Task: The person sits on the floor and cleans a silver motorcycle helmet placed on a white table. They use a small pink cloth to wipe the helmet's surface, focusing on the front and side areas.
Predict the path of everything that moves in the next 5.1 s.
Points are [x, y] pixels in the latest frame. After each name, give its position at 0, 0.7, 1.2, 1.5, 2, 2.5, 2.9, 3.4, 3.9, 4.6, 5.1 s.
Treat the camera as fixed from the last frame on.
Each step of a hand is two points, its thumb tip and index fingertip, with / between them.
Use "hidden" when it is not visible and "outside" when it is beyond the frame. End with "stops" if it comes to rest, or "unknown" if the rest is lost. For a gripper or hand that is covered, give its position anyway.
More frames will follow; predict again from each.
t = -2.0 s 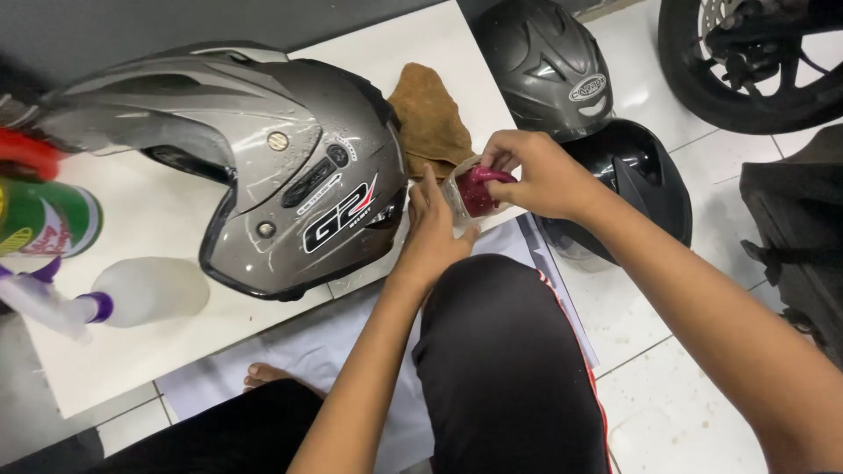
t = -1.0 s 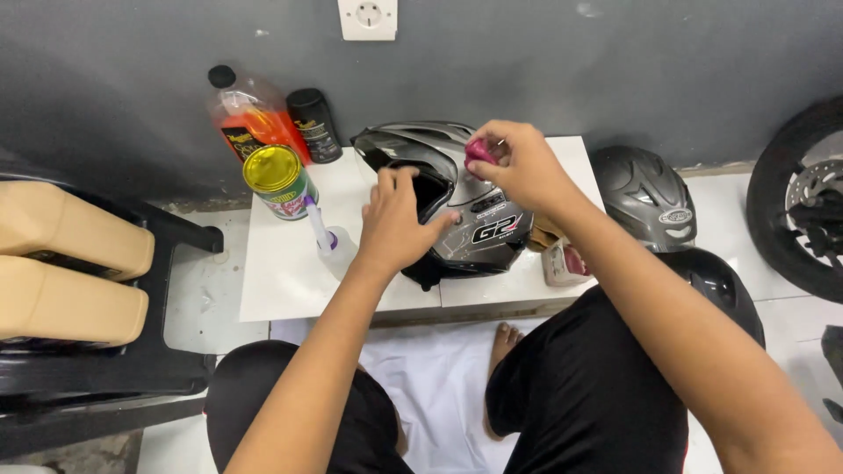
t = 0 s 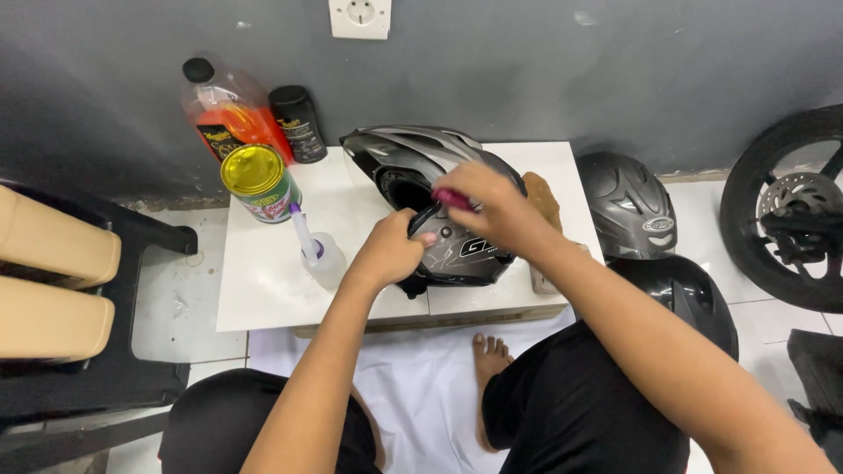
small pink cloth: [452, 199] [451, 208] [470, 202] [483, 203] [501, 191] [486, 173] [482, 165] [472, 163] [471, 173] [504, 179] [468, 216]
right hand: [444, 210]/[430, 189] [445, 213]/[431, 194] [462, 201]/[452, 184] [472, 200]/[469, 184] [492, 192]/[491, 177] [479, 176]/[475, 158] [474, 165]/[469, 148] [466, 164]/[460, 146] [463, 175]/[453, 158] [500, 180]/[493, 164] [462, 213]/[454, 202]

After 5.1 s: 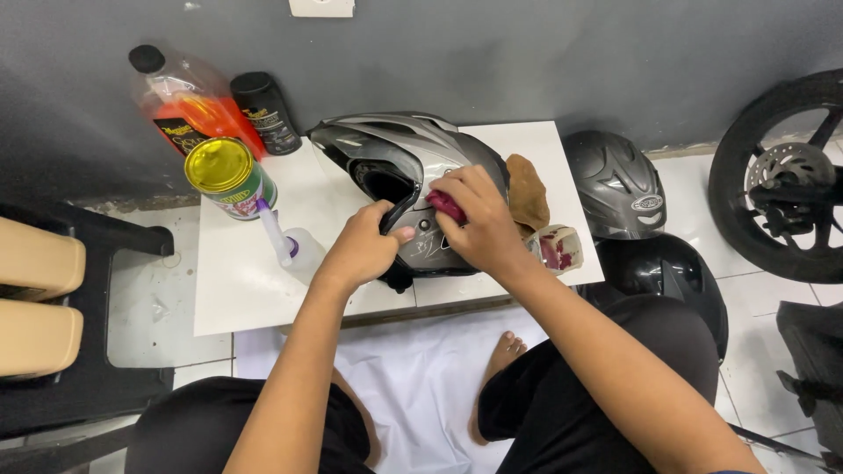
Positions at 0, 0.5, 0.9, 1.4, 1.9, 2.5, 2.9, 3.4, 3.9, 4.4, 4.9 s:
small pink cloth: [445, 205] [452, 188] [441, 202] [420, 234] [414, 245] [426, 254] [454, 239] [436, 254] [484, 225] [457, 237] [477, 195]
left hand: [410, 227]/[403, 216] [412, 226]/[408, 217] [402, 212]/[414, 212] [398, 212]/[408, 212] [396, 212]/[409, 212] [399, 212]/[410, 211] [399, 214]/[408, 213] [399, 217]/[405, 214] [397, 218]/[403, 214] stops
right hand: [439, 202]/[429, 191] [449, 185]/[437, 172] [434, 199]/[422, 185] [411, 234]/[401, 224] [404, 242]/[394, 231] [414, 248]/[410, 241] [447, 234]/[445, 223] [429, 250]/[426, 239] [476, 226]/[485, 209] [450, 231]/[448, 221] [482, 189]/[468, 184]

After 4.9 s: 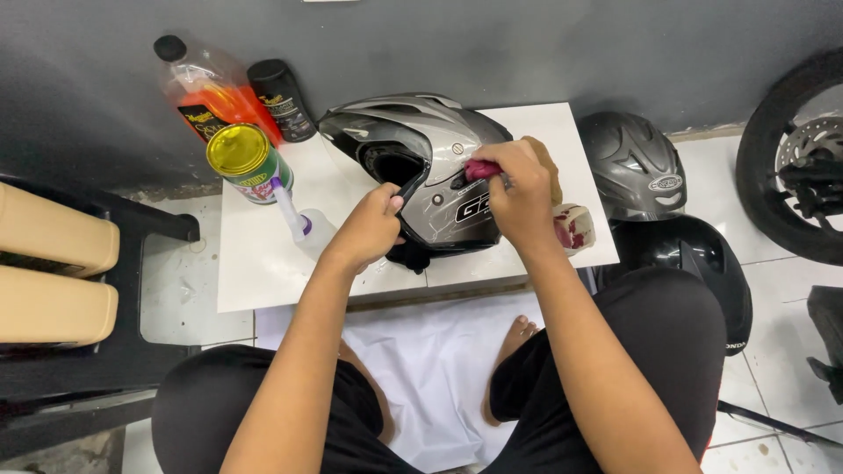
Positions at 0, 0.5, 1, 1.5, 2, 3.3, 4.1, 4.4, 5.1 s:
small pink cloth: [482, 170] [445, 196] [452, 203] [458, 203] [441, 201] [465, 214] [462, 221] [459, 229] [491, 220]
left hand: [402, 199]/[409, 199] [403, 199]/[410, 198] [401, 202]/[406, 199] [397, 199]/[401, 196] [397, 199]/[405, 199] [401, 196]/[404, 192] [422, 174]/[415, 204] stops
right hand: [487, 165]/[472, 158] [455, 181]/[431, 189] [457, 195]/[442, 200] [457, 201]/[448, 194] [440, 197]/[433, 194] [459, 211]/[460, 204] [454, 216]/[456, 210] [451, 223]/[455, 216] [485, 215]/[492, 213]

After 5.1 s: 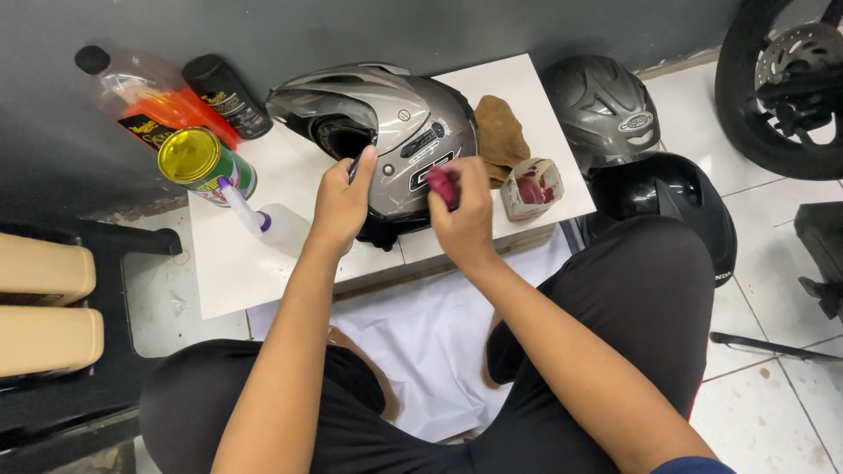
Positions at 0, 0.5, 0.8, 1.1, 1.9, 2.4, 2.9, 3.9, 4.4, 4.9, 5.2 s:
small pink cloth: [441, 184] [387, 207] [447, 179] [475, 159] [473, 163] [445, 172] [481, 151] [480, 147] [458, 168] [468, 173] [429, 197]
left hand: [370, 150]/[375, 185] [371, 148]/[375, 180] [368, 152]/[373, 186] [365, 153]/[369, 189] [328, 164]/[340, 198] [318, 170]/[334, 200] stops
right hand: [436, 180]/[440, 177] [378, 204]/[379, 197] [439, 177]/[442, 168] [472, 156]/[478, 145] [467, 167]/[471, 155] [439, 173]/[444, 159] [476, 150]/[480, 141] [472, 148]/[471, 134] [451, 164]/[447, 148] [463, 174]/[462, 161] [425, 193]/[417, 184]

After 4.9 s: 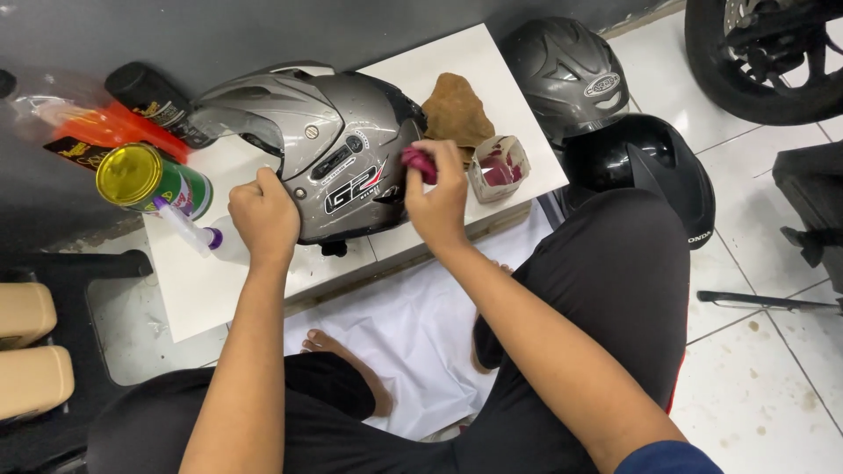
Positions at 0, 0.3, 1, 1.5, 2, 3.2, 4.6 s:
small pink cloth: [419, 162] [378, 192] [341, 228] [389, 204] [422, 193] [432, 173] [383, 149]
right hand: [415, 163]/[410, 149] [374, 189]/[363, 181] [332, 222]/[329, 209] [386, 202]/[386, 190] [416, 192]/[421, 181] [421, 177]/[421, 156] [387, 151]/[377, 133]

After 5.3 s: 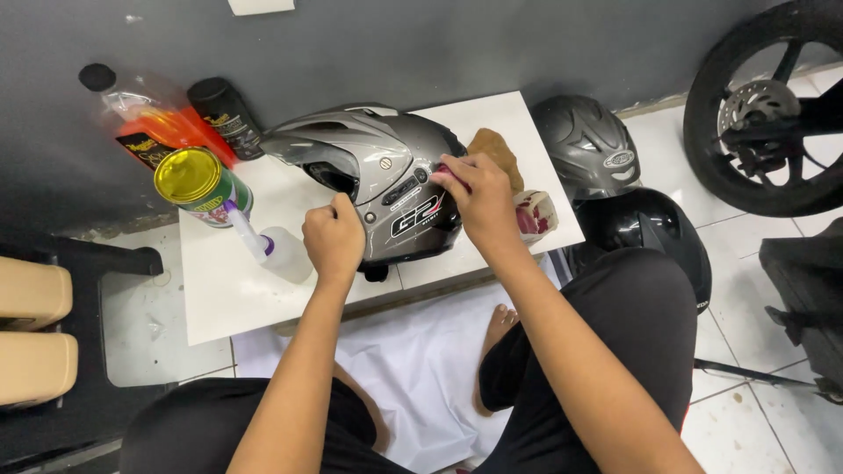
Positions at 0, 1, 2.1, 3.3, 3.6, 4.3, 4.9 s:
small pink cloth: [448, 175] [436, 159] [407, 182] [383, 207] [414, 159] [388, 180] [381, 207]
right hand: [433, 177]/[440, 157] [429, 167]/[428, 150] [402, 191]/[394, 181] [376, 208]/[368, 203] [403, 159]/[398, 150] [385, 180]/[371, 173] [379, 211]/[367, 210]

